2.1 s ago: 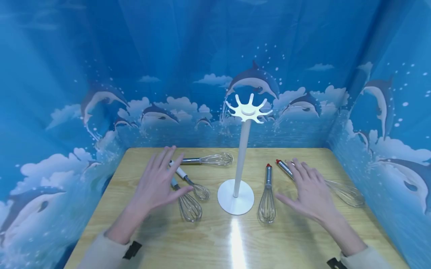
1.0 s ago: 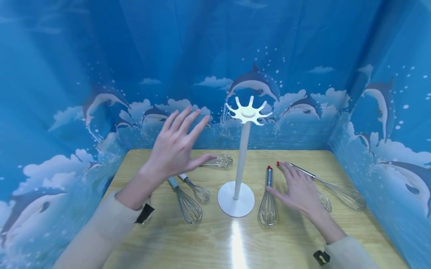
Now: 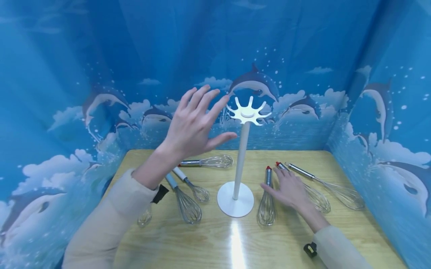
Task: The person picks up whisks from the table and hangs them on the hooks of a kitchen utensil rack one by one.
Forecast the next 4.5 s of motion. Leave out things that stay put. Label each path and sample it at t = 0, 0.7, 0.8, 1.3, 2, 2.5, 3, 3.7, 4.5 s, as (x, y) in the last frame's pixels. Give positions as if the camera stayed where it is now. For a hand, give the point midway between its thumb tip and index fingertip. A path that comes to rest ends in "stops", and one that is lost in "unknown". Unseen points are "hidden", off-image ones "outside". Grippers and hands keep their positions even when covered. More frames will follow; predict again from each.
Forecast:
right hand: (268, 175) (268, 175) (268, 175) (267, 176) (266, 176) (263, 175) (260, 174) stops

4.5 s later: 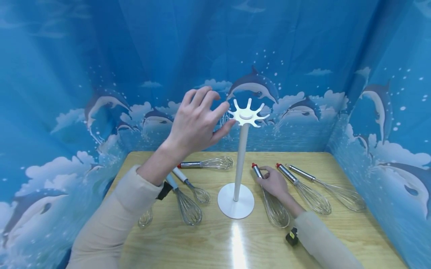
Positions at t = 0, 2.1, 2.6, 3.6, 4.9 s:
steel whisk with red cap: (267, 193) (273, 186) (273, 183) (271, 175) (271, 168)
right hand: (258, 174) (264, 165) (266, 161) (266, 155) (268, 148)

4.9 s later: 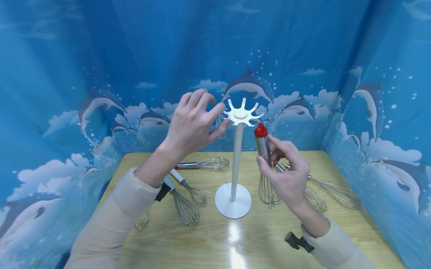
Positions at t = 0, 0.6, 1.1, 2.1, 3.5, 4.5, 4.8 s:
steel whisk with red cap: (267, 167) (264, 165) (261, 165) (253, 161) (246, 156) (248, 156) (242, 159)
right hand: (264, 147) (260, 145) (257, 145) (251, 143) (246, 140) (249, 147) (251, 152)

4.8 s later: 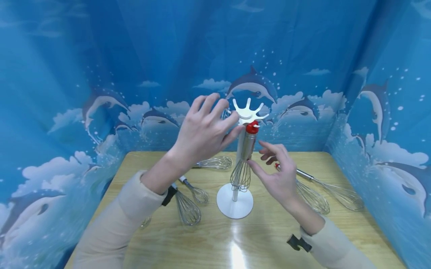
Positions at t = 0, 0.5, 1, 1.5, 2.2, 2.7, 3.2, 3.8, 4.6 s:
right hand: (254, 152) (264, 155) (272, 160) (274, 163) (279, 164) (281, 163) (280, 162) (282, 163) (281, 168)

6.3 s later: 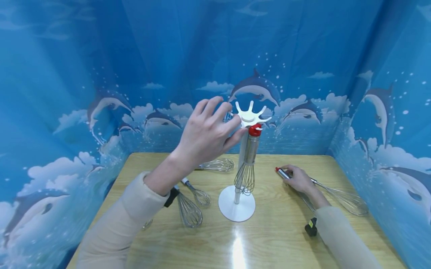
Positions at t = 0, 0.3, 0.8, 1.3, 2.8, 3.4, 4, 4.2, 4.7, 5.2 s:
steel whisk with red cap: (299, 191) (299, 191) (300, 190) (302, 189) (299, 186) (304, 186) hidden hidden hidden (316, 178)
right hand: (282, 174) (282, 173) (282, 170) (282, 166) (275, 160) (272, 156) (269, 153) (269, 152) (272, 150) (275, 145)

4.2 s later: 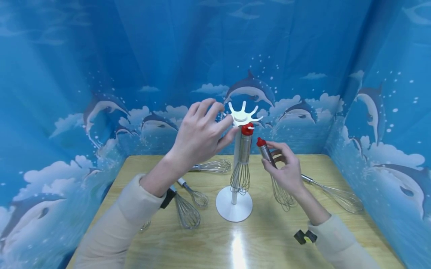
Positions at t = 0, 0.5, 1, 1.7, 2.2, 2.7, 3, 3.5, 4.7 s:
steel whisk with red cap: (275, 174) (274, 171) (274, 165) (273, 157) (273, 152) (275, 152) (275, 152) (273, 153) (262, 155)
right hand: (264, 152) (267, 149) (269, 145) (269, 135) (270, 131) (270, 130) (269, 131) (267, 133) (260, 136)

